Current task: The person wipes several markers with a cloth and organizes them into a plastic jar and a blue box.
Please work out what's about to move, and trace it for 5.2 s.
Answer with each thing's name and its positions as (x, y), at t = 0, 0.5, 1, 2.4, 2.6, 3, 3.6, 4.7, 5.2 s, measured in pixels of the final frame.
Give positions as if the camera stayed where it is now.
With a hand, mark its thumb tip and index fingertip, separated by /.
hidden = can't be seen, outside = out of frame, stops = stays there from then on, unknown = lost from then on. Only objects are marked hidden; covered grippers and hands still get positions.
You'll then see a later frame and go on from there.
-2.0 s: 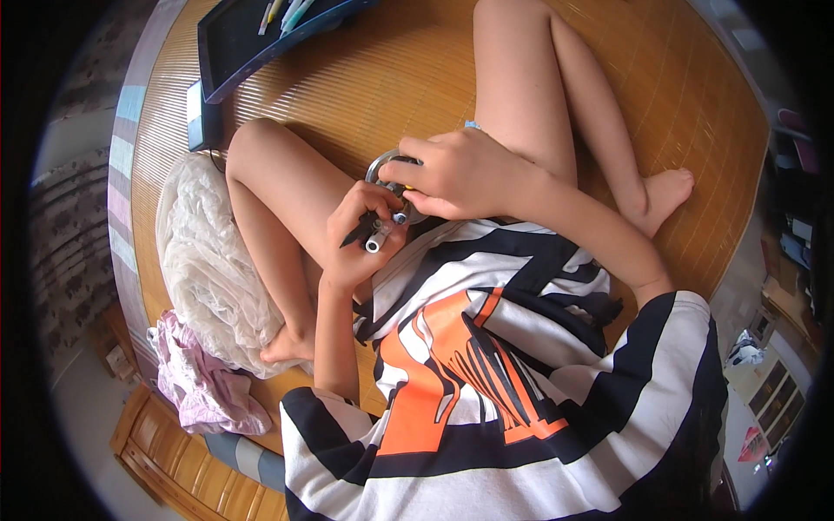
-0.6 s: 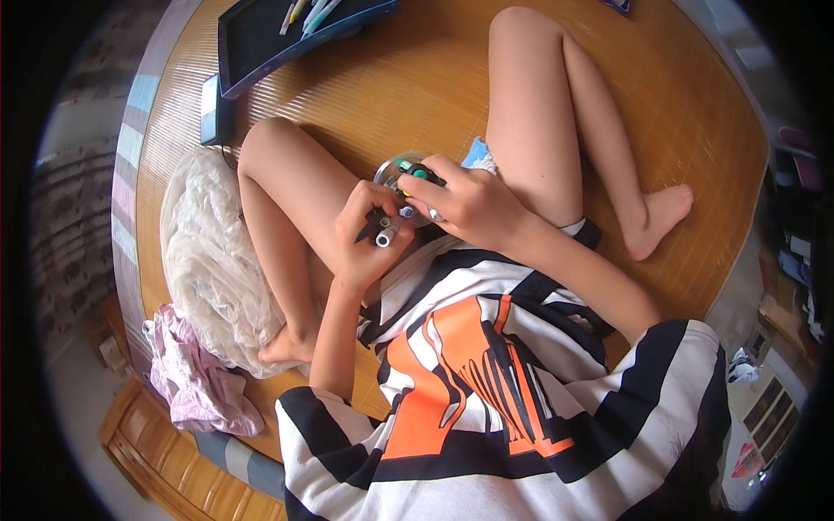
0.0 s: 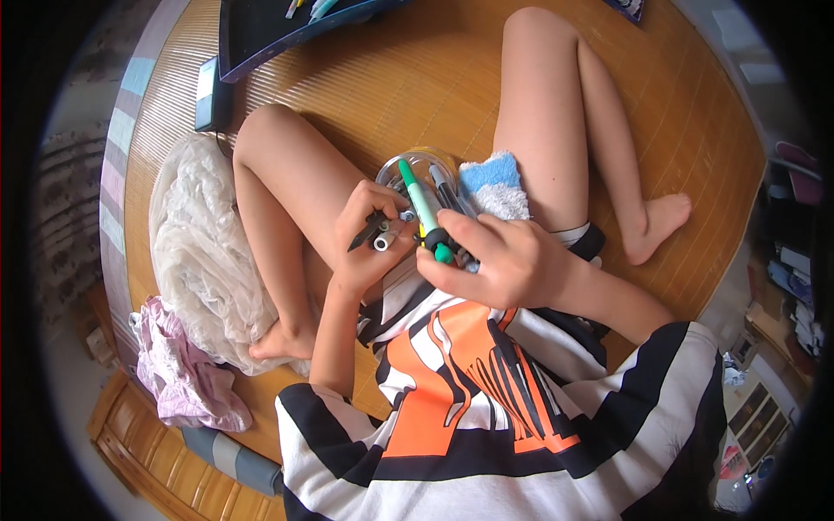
bunch of assorted colorful pens: (434, 219) (533, 197) (538, 188) (516, 215) (505, 226) (486, 230) (439, 208) (412, 210) (419, 198)
small bunch of black and white pens: (378, 233) (384, 227) (444, 265) (459, 274) (462, 276) (473, 276) (481, 267) (475, 249) (458, 227)
small blue and white cloth: (494, 186) (494, 186) (494, 186) (494, 186) (494, 186) (494, 186) (506, 215) (423, 134) (422, 134)
left hand: (407, 223)/(392, 215) (411, 220)/(396, 214) (458, 271)/(459, 256) (474, 295)/(479, 270) (480, 295)/(480, 269) (484, 286)/(483, 261) (494, 282)/(493, 254) (467, 263)/(481, 247) (449, 243)/(453, 234)
right hand: (455, 254)/(431, 249) (556, 251)/(575, 224) (565, 229)/(577, 208) (562, 259)/(559, 256) (558, 265)/(548, 273) (555, 254)/(532, 272) (486, 211)/(458, 221) (435, 222)/(413, 223) (439, 211)/(361, 158)

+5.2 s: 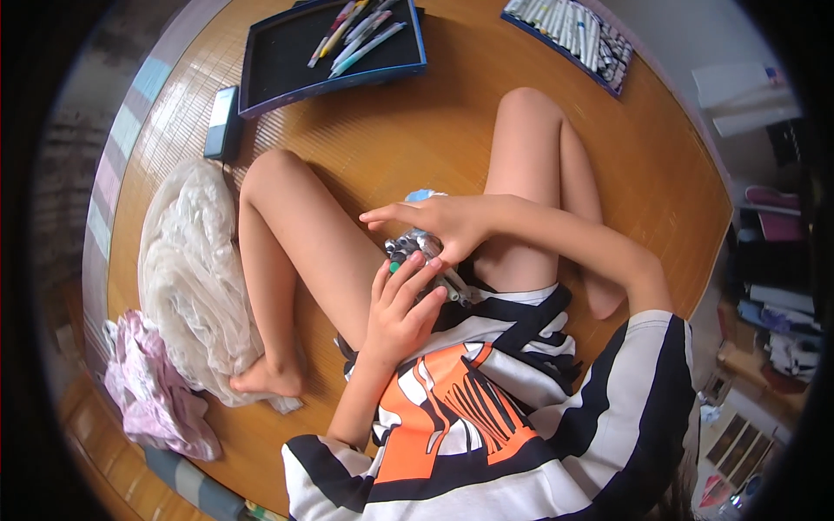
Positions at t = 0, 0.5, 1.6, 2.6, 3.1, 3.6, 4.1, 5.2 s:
clear plastic jar with yellow label: (417, 253) (417, 253) (425, 272) (429, 254) (339, 206) (411, 204) (398, 156) (395, 231)
bunch of assorted colorful pens: (412, 251) (412, 251) (430, 283) (439, 271) (375, 169) (447, 156) (452, 90) (483, 204)
small bunch of black and white pens: (447, 284) (431, 296) hidden hidden hidden hidden hidden hidden
small blue and white cloth: (422, 198) (469, 154) (460, 172) stops
left hand: (437, 297)/(443, 290) (437, 303)/(384, 242) (434, 325)/(405, 254) (397, 276)/(440, 222) (392, 246)/(329, 158) (435, 232)/(383, 161) (435, 186)/(365, 82) (466, 250)/(350, 205)
right hand: (431, 268)/(368, 214) (446, 156)/(434, 122) (467, 290)/(422, 241) (478, 247)/(455, 225) (443, 219)/(444, 153) (488, 151)/(451, 99) (476, 107)/(480, 17) (483, 262)/(467, 141)

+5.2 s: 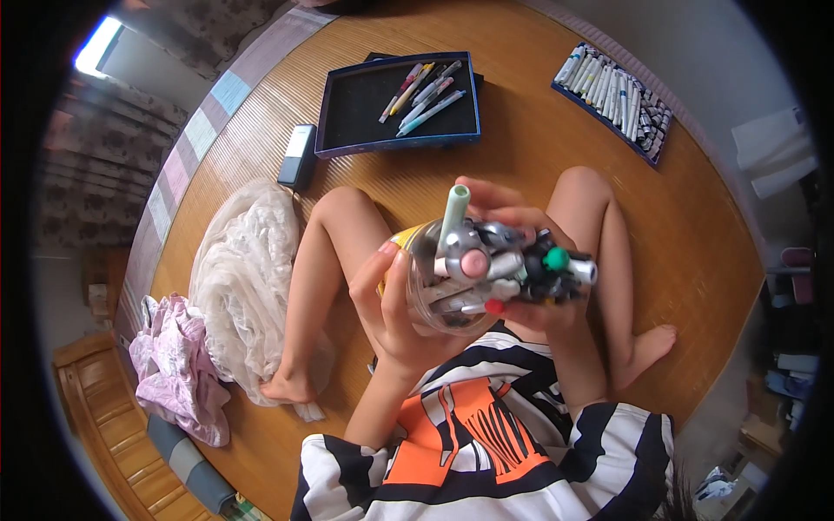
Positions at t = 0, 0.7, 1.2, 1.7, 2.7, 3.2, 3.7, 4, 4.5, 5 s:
clear plastic jar with yellow label: (434, 277) (407, 308) (414, 317) (418, 337) (409, 344) (411, 350) (412, 347) stops
bunch of assorted colorful pens: (502, 264) (423, 262) (428, 275) (457, 330) (455, 350) (448, 347) (457, 345) stops
left hand: (488, 299)/(402, 253) (435, 327)/(375, 273) (444, 329)/(379, 290) (455, 360)/(404, 322) (454, 364)/(401, 335) (461, 367)/(401, 337) (460, 371)/(409, 337) (460, 371)/(412, 337) (457, 376)/(411, 338) (451, 365)/(407, 335)
right hand: (493, 308)/(490, 216) (434, 299)/(456, 205) (423, 314)/(463, 222) (475, 365)/(459, 312) (469, 351)/(439, 339) (495, 356)/(470, 340) (472, 324)/(443, 287) (469, 312)/(443, 290) (487, 351)/(483, 347) (495, 329)/(470, 327)

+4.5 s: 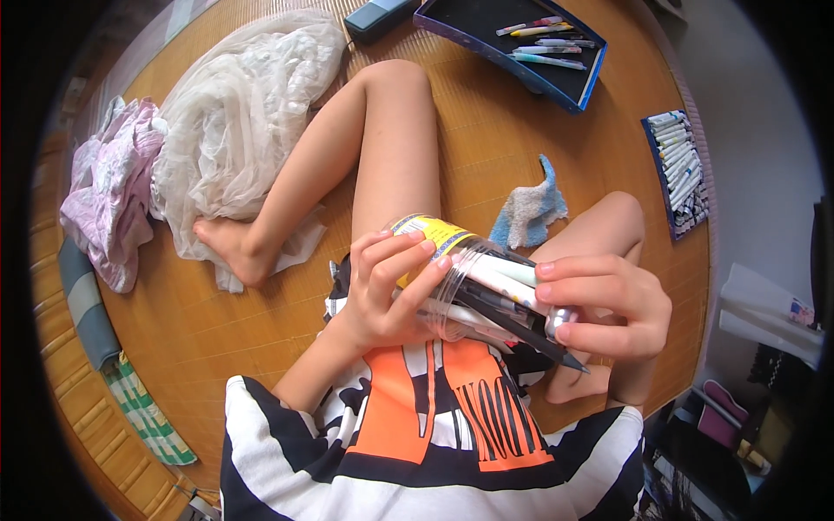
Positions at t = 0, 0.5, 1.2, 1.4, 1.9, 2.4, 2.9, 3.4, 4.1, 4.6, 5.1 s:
clear plastic jar with yellow label: (430, 267) (437, 265) (432, 253) (430, 249) (423, 255) (450, 212) (531, 154) (516, 128) (498, 101) (497, 102) (505, 112)
bunch of assorted colorful pens: (502, 297) (501, 294) (504, 281) (499, 271) (494, 277) (480, 230) (537, 158) (529, 146) (523, 124) (521, 124) (509, 126)
left hand: (465, 327)/(446, 262) (461, 312)/(445, 256) (460, 303)/(446, 245) (454, 296)/(439, 236) (449, 297)/(425, 240) (449, 257)/(428, 180) (494, 177)/(513, 116) (488, 160)/(516, 115) (484, 138)/(504, 96) (472, 140)/(495, 85) (463, 128)/(495, 93)
right hand: (555, 321)/(565, 317) (553, 300)/(543, 286) (536, 312)/(538, 296) (530, 333)/(537, 308) (523, 352)/(537, 326) (505, 309)/(569, 203) (577, 195)/(589, 153) (540, 145)/(556, 132) (582, 161)/(574, 154) (525, 172)/(560, 162) (505, 153)/(521, 100)

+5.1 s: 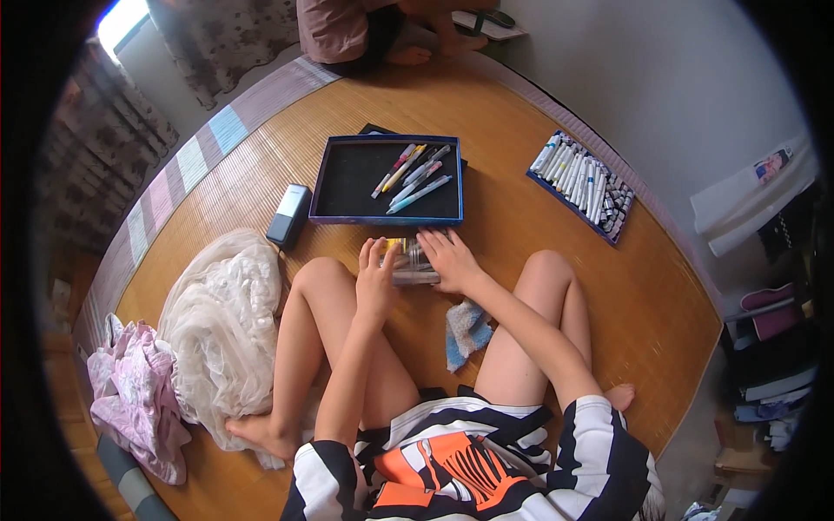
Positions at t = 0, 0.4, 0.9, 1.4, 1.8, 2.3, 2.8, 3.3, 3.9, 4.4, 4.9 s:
clear plastic jar with yellow label: (407, 259) (402, 264) (410, 237) (358, 243) (252, 246) (252, 273) stops
bunch of assorted colorful pens: (424, 259) (419, 265) (434, 283) (382, 328) (392, 325) (352, 189) (358, 164) (343, 159) (347, 176) stops
pink marker with translucent cap: (394, 169) (394, 169) (394, 169) (394, 169) (394, 169) (394, 169) (394, 169) (394, 169) (394, 169) (431, 164) (370, 296)
left hand: (390, 281)/(396, 244) (396, 287)/(402, 247) (395, 263)/(426, 245) (348, 250)/(387, 236) (263, 272)/(242, 226) (313, 199)/(310, 182) (341, 169)/(342, 167) (358, 195)/(369, 172) (410, 179)/(407, 174) (421, 180)/(411, 177) (369, 307)/(372, 307)
right hand: (434, 280)/(421, 233) (432, 288)/(427, 258) (413, 286)/(402, 259) (405, 322)/(359, 306) (416, 333)/(376, 321) (357, 194)/(346, 199) (341, 161)/(342, 177) (363, 196)/(364, 187) (407, 214)/(410, 205) (474, 288)/(482, 268) (440, 312)/(448, 306)

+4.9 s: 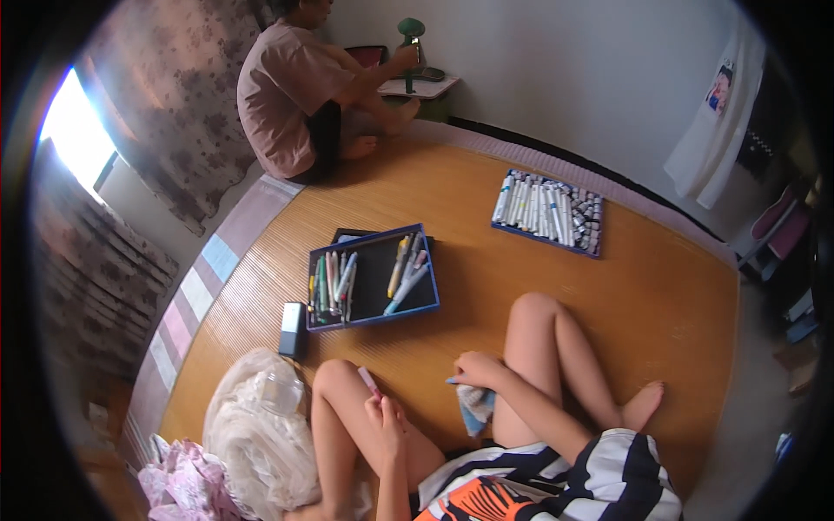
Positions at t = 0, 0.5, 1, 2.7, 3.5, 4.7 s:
small blue and white cloth: (474, 405) (472, 374) (316, 216) (397, 319) (439, 303) (476, 294)
pink marker with translucent cap: (373, 387) (375, 322) (302, 240) (396, 307) (433, 300) (469, 298)
left hand: (377, 394)/(381, 394) (391, 325)/(388, 320) (334, 248)/(327, 241) (419, 334)/(431, 322) (445, 312)/(463, 311) (471, 313)/(481, 311)
right hand: (448, 380)/(455, 371) (479, 320)/(472, 325) (333, 199)/(334, 206) (408, 321)/(403, 283) (444, 277)/(440, 258) (505, 257)/(468, 273)

